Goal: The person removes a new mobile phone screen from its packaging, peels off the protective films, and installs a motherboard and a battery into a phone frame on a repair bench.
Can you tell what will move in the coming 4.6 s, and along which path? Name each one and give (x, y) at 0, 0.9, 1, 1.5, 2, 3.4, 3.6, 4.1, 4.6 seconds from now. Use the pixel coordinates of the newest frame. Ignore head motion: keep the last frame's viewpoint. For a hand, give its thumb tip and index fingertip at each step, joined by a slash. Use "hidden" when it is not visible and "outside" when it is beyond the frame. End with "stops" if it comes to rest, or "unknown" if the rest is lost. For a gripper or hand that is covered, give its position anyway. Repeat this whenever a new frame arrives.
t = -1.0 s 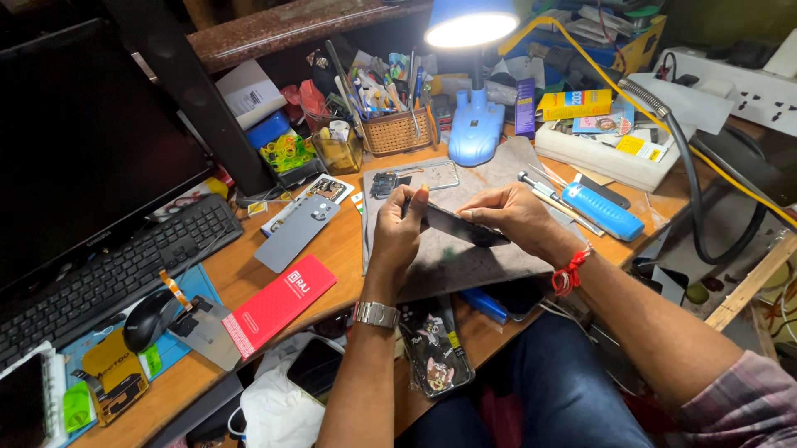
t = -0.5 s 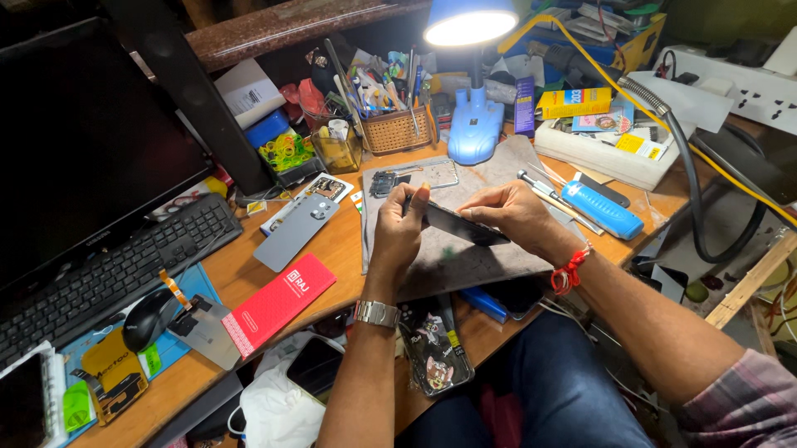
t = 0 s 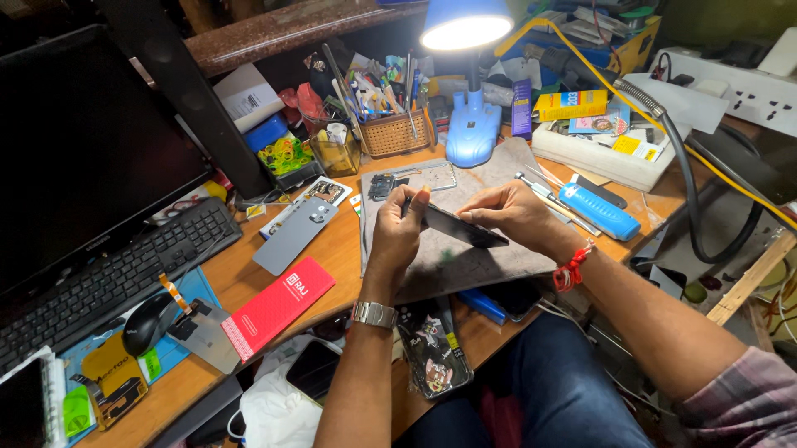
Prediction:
left hand: (427, 190)/(427, 208) (435, 187)/(433, 205) (435, 187)/(433, 204) (439, 186)/(435, 202) (442, 185)/(438, 198) stops

